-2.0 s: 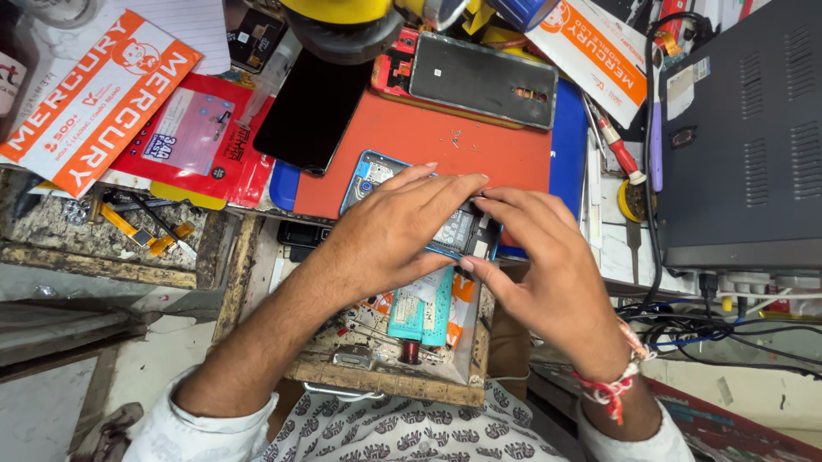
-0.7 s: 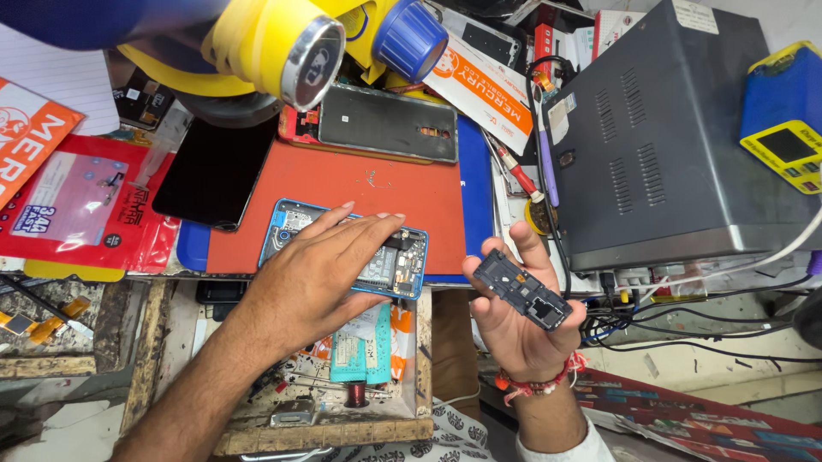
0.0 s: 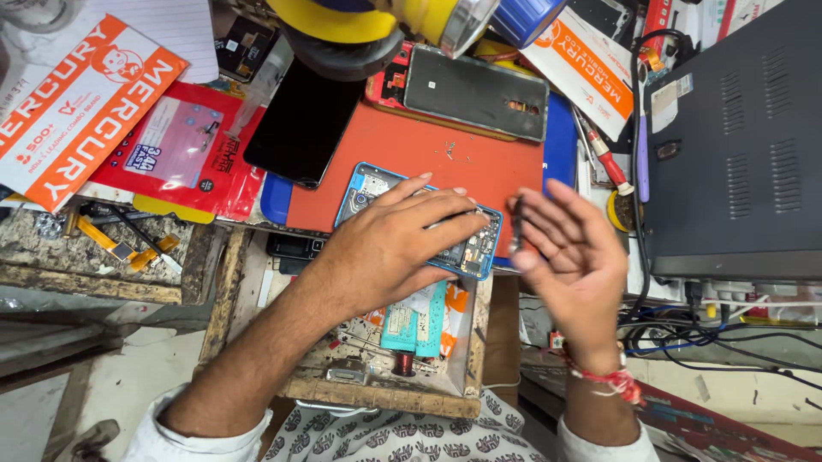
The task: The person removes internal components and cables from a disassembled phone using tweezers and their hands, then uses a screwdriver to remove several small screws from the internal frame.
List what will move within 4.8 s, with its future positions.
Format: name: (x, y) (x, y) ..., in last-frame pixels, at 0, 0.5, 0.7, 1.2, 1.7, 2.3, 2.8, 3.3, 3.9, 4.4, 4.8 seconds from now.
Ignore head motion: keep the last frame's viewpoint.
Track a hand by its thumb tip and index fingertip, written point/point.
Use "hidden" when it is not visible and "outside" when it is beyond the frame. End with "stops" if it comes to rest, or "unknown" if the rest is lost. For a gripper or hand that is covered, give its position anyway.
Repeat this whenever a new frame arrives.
small black speaker module: (516, 226) (531, 229) (532, 229) (542, 230) (549, 237) (513, 255) (514, 256) (511, 253) (484, 246) stops
left hand: (449, 284)/(485, 218) (451, 264)/(475, 238) (447, 261)/(488, 234) (444, 276)/(494, 219) (439, 264)/(492, 215) (449, 283)/(497, 171) (447, 282)/(493, 172) (452, 277)/(497, 180) (458, 296)/(496, 200) (465, 294)/(481, 218) (467, 272)/(483, 216)
right hand: (509, 255)/(548, 183) (541, 251)/(562, 188) (541, 250)/(563, 187) (559, 250)/(564, 189) (564, 255)/(552, 200) (488, 285)/(489, 234) (483, 282)/(489, 227) (481, 288)/(482, 233) (464, 273)/(541, 179) (467, 277)/(537, 176) (466, 278)/(512, 228)

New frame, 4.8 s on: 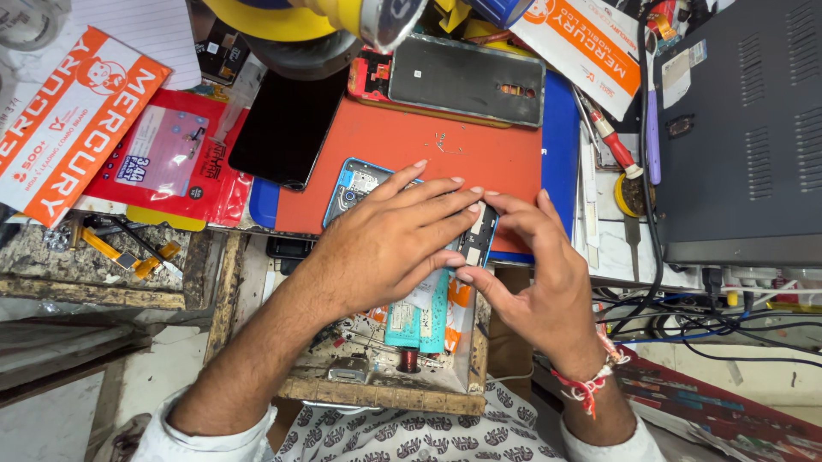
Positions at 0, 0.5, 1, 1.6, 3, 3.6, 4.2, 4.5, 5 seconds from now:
small black speaker module: (478, 236) (470, 242) (473, 242) (472, 242) (476, 238) (481, 216) stops
red and white screwdriver: (610, 139) (610, 139) (610, 139) (610, 139) (610, 139) (610, 139) (627, 146) (585, 191) (621, 161)
left hand: (459, 266)/(475, 208) (458, 271)/(481, 183) (459, 279)/(480, 186) (457, 280)/(480, 169) (446, 278)/(454, 256) (474, 256)/(467, 246) (487, 264)/(471, 221) (426, 149)/(418, 137) (443, 194)/(425, 190)
right hand: (459, 272)/(504, 219) (455, 290)/(483, 238) (468, 284)/(484, 239) (466, 281)/(479, 238) (456, 274)/(472, 237) (585, 200)/(593, 184) (640, 160)/(656, 157) (621, 191)/(641, 164) (580, 172)/(715, 127)

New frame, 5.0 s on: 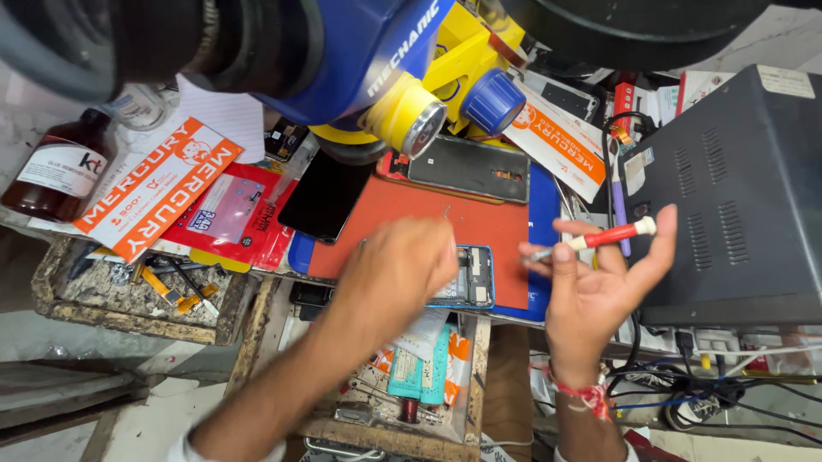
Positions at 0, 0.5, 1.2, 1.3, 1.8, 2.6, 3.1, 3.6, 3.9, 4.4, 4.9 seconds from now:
red and white screwdriver: (596, 239) (574, 291) (567, 283) (555, 256) (516, 236) (502, 236) (501, 239) (507, 240) (503, 238) (495, 233) (549, 234)
left hand: (451, 258)/(436, 254) (482, 327)/(473, 321) (488, 311)/(482, 300) (483, 295)/(478, 270) (475, 292)/(474, 249) (476, 295)/(467, 247) (454, 263)/(450, 237) (439, 210)/(442, 209) (436, 215)/(430, 208) (437, 268)/(440, 260) (477, 262)/(469, 259)
right hand: (561, 245)/(661, 216) (543, 300)/(651, 266) (531, 282)/(627, 266) (525, 260)/(612, 239) (500, 249)/(551, 210) (489, 248)/(532, 218) (491, 242)/(524, 225) (492, 251)/(533, 222) (481, 250)/(525, 218) (477, 249)/(516, 210) (514, 246)/(604, 214)

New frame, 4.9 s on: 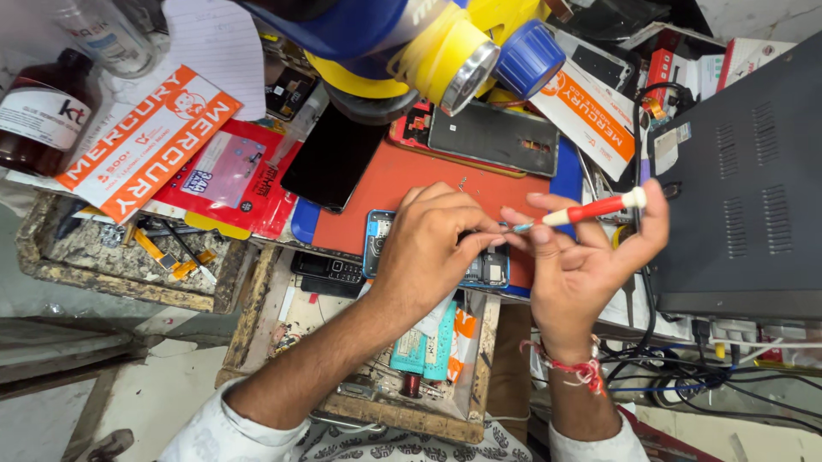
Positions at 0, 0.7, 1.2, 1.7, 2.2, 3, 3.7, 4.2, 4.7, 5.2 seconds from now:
red and white screwdriver: (579, 213) (587, 220) (568, 208) (557, 213) (550, 211) (550, 212) (527, 207) (581, 229) (571, 247) (555, 236)
left hand: (499, 239)/(490, 235) (510, 241)/(501, 234) (502, 264)/(506, 229) (505, 266)/(504, 230) (458, 189)/(458, 182) (469, 182)/(464, 171) (471, 230)/(457, 228) (497, 258)/(489, 249) (502, 260)/(492, 253) (510, 290)/(497, 250)
right hand: (539, 224)/(643, 193) (548, 222)/(645, 203) (538, 224)/(618, 189) (533, 227)/(599, 190) (525, 219)/(589, 197) (524, 221)/(583, 196) (513, 220)/(557, 183) (539, 237)/(649, 208) (528, 249)/(619, 231) (525, 249)/(593, 214)

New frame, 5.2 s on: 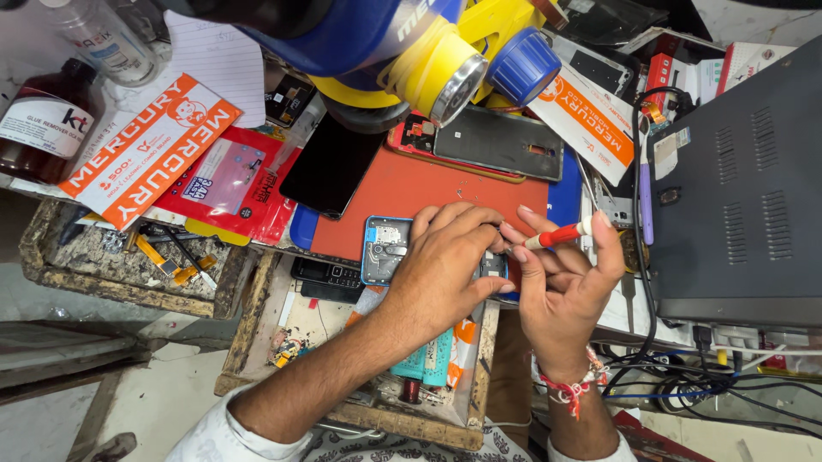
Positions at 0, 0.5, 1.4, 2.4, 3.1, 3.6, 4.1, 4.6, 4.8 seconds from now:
red and white screwdriver: (552, 237) (531, 237) (533, 235) (577, 247) (593, 251) (582, 261) (546, 253) (536, 256) (544, 254)
left hand: (508, 291)/(494, 252) (451, 192)/(446, 185) (446, 224)/(443, 220) (484, 268)/(474, 267) (498, 270)/(465, 271) (498, 272)/(471, 270) (492, 291)/(487, 260) (477, 264)/(471, 248) (451, 187)/(447, 179)
right hand: (522, 250)/(590, 215) (516, 247)/(565, 228) (516, 244)/(562, 215) (552, 256)/(643, 216) (564, 253)/(662, 224) (549, 265)/(637, 247) (529, 262)/(584, 235) (521, 264)/(565, 240) (522, 268)/(571, 235)

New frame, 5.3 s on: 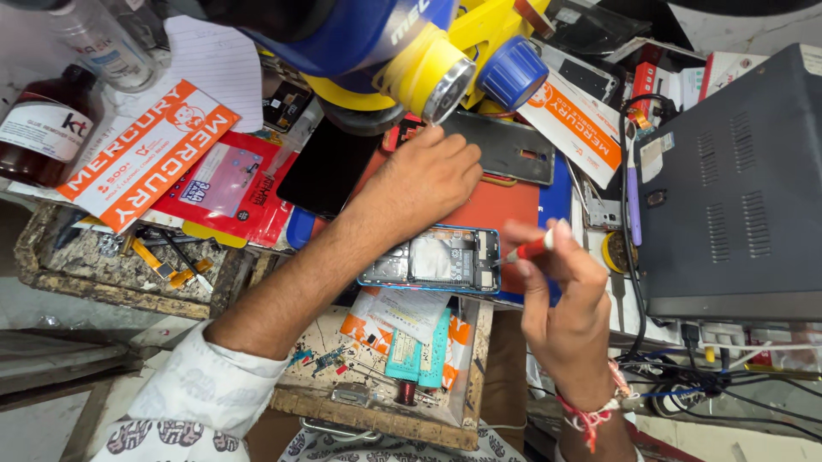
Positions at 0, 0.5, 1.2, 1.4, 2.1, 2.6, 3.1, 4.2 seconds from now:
red and white screwdriver: (528, 250) (520, 252) (547, 265) (555, 276) (550, 270) (527, 253) (513, 251) (499, 248)
left hand: (460, 180)/(455, 175) (461, 345)/(458, 340) (468, 302)/(468, 290) (477, 301)/(468, 294) (482, 280)/(471, 276) (491, 302)/(476, 257) (481, 294)/(477, 250) (461, 196)/(464, 187)
right hand: (518, 260)/(561, 237) (506, 261)/(549, 228) (519, 265)/(562, 246) (524, 283)/(607, 251) (517, 275)/(598, 251) (506, 264)/(556, 236) (502, 263)/(547, 236) (494, 265)/(526, 234)

